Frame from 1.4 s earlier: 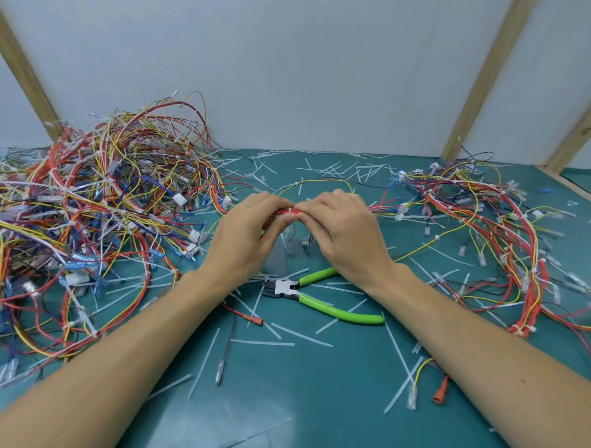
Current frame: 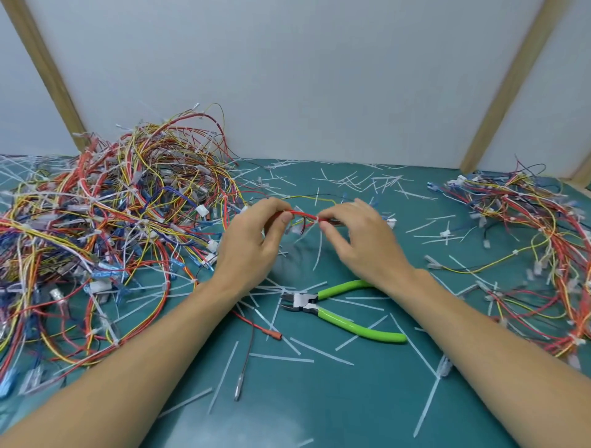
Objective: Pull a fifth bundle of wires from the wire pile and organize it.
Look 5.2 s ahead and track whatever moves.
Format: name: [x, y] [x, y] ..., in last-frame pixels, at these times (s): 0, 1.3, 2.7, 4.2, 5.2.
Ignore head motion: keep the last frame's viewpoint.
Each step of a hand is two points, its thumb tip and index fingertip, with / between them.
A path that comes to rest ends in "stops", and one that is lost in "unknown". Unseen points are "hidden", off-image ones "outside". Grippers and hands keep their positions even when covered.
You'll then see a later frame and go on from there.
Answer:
zip-tied bundle of red and multicolored wires: [301, 215] [300, 213] [289, 212] [294, 220] [299, 219]
left hand: [288, 212]/[293, 215] [280, 207]/[280, 212] [281, 208]/[279, 214] [283, 212]/[285, 233] [298, 220]/[298, 214]
right hand: [322, 223]/[320, 220] [327, 224]/[327, 213] [335, 218]/[347, 182] [368, 193]/[364, 214] [348, 196]/[353, 200]

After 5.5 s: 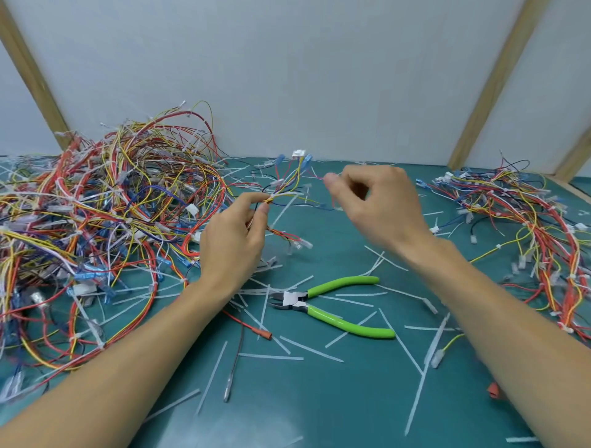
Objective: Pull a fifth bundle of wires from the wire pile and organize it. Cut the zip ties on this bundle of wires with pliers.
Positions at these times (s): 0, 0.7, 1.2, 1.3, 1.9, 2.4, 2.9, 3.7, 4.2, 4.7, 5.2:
green-handled cutting pliers: [317, 305] [317, 303] [348, 183] [357, 161] [370, 154] [357, 172] [349, 160] [506, 92] [407, 154] [345, 196] [326, 218]
zip-tied bundle of red and multicolored wires: [268, 205] [244, 196] [243, 197] [243, 197] [249, 199] [284, 197] [310, 200] [404, 170] [446, 265] [425, 278] [427, 289]
left hand: [263, 203]/[267, 198] [236, 195]/[244, 190] [237, 193]/[241, 183] [239, 192]/[242, 185] [246, 198]/[251, 194] [278, 210]/[288, 178] [316, 230]/[310, 174] [301, 249]/[312, 231] [317, 224]/[323, 235] [256, 201]/[255, 194] [307, 233]/[304, 243]
right hand: [325, 174]/[348, 205] [324, 292]/[326, 283] [344, 191]/[340, 194] [348, 177]/[339, 185] [393, 123]/[335, 162] [337, 180]/[330, 185] [321, 181]/[324, 174] [463, 85]/[454, 81] [381, 166]/[378, 171] [322, 217]/[311, 223] [307, 238]/[310, 236]

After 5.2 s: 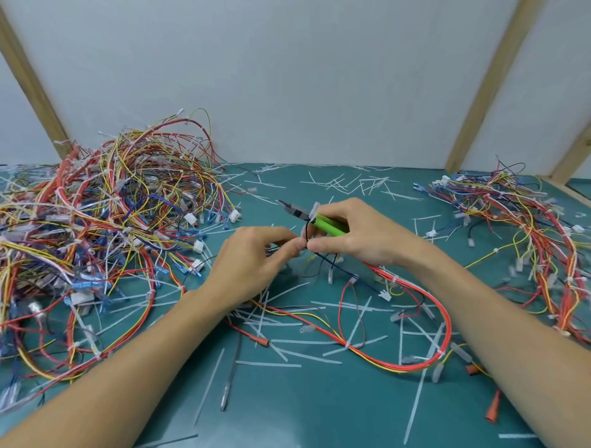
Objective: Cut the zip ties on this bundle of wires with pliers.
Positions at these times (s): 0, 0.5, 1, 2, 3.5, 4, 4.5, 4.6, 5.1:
green-handled cutting pliers: [323, 224] [389, 129] [324, 197] [323, 219] [313, 215] [318, 210] [316, 225] [312, 224] [315, 203]
zip-tied bundle of red and multicolored wires: [425, 294] [413, 258] [415, 307] [412, 309] [391, 302] [394, 302] [397, 295] [396, 296] [388, 296]
left hand: [304, 238]/[302, 249] [297, 230]/[294, 250] [297, 228]/[297, 242] [291, 229]/[289, 233] [277, 214]/[283, 219] [281, 219]/[289, 224] [269, 211]/[277, 220] [270, 210]/[278, 219] [281, 215]/[283, 224]
right hand: [304, 244]/[307, 242] [350, 153]/[350, 154] [316, 219]/[306, 224] [314, 242]/[298, 242] [307, 235]/[305, 223] [294, 230]/[310, 218] [302, 260]/[308, 239] [303, 251]/[307, 237] [293, 220]/[308, 216]

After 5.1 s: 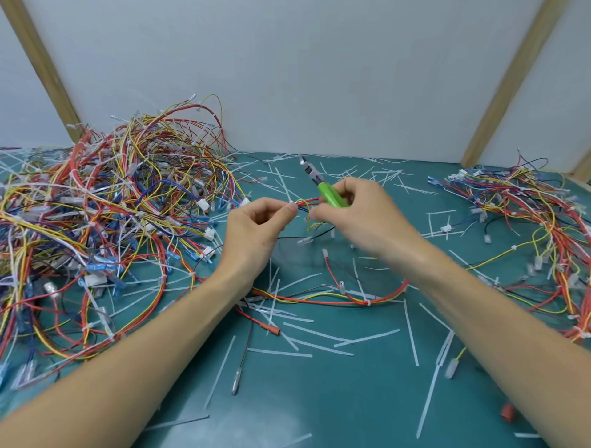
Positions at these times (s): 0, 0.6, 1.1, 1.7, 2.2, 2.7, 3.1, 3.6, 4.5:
green-handled cutting pliers: [330, 193] [351, 197] [355, 201] [358, 200] [353, 203] [356, 208] [356, 212] [356, 213] [354, 197]
zip-tied bundle of red and multicolored wires: [402, 289] [421, 253] [427, 255] [427, 254] [427, 253] [431, 254] [431, 258] [433, 259] [429, 253]
left hand: [294, 205]/[295, 213] [300, 213]/[303, 216] [302, 221]/[304, 221] [303, 222]/[306, 216] [304, 223]/[307, 215] [304, 225]/[305, 219] [303, 226]/[305, 221] [303, 226]/[306, 222] [301, 220]/[303, 220]
right hand: [306, 209]/[321, 205] [341, 210]/[341, 198] [352, 221]/[342, 202] [354, 219]/[343, 198] [348, 223]/[338, 202] [348, 223]/[340, 207] [349, 226]/[342, 213] [348, 226]/[341, 213] [347, 207]/[345, 204]

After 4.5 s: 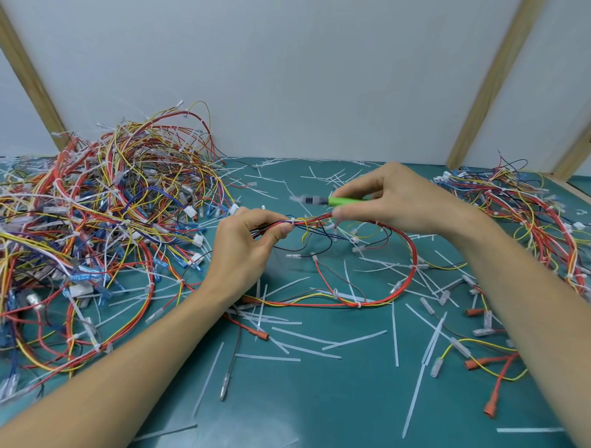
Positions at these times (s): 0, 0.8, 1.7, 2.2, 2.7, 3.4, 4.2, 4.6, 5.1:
green-handled cutting pliers: [340, 201] [359, 168] [366, 173] [313, 208] [316, 202] [320, 199] [336, 208] [334, 215] [334, 221]
zip-tied bundle of red and multicolored wires: [414, 254] [406, 249] [413, 260] [376, 296] [385, 276] [385, 275] [387, 259] stops
left hand: [289, 224]/[291, 225] [292, 218]/[287, 203] [238, 190]/[252, 188] [281, 218]/[290, 222] [293, 233]/[291, 237] [296, 228]/[291, 232] [287, 223]/[281, 227] stops
right hand: [333, 211]/[331, 208] [346, 198]/[347, 180] [355, 192]/[353, 183] [308, 218]/[304, 209] [311, 224]/[307, 217] [296, 218]/[312, 204] [324, 226]/[333, 210] [319, 228]/[332, 219] [318, 230]/[339, 234]

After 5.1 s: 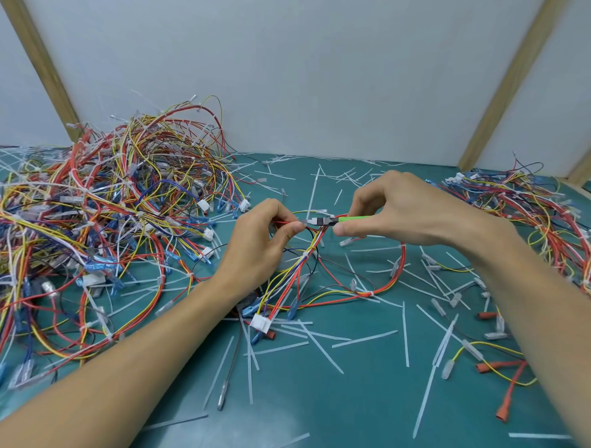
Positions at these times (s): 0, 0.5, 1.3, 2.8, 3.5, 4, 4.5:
green-handled cutting pliers: [347, 219] [329, 221] [328, 222] [349, 198] [336, 193] [332, 192] [363, 200]
zip-tied bundle of red and multicolored wires: [402, 261] [402, 263] [403, 263] [400, 264] [366, 274] [367, 270] [374, 259]
left hand: [300, 223]/[293, 225] [301, 223]/[294, 226] [300, 225]/[293, 226] [319, 216]/[313, 226] [297, 202]/[298, 215] [296, 204]/[305, 216] [303, 210]/[306, 216]
right hand: [331, 227]/[351, 232] [331, 213]/[364, 232] [330, 216]/[363, 234] [336, 210]/[349, 214] [316, 204]/[328, 208] [309, 205]/[321, 203] [353, 223]/[348, 202]

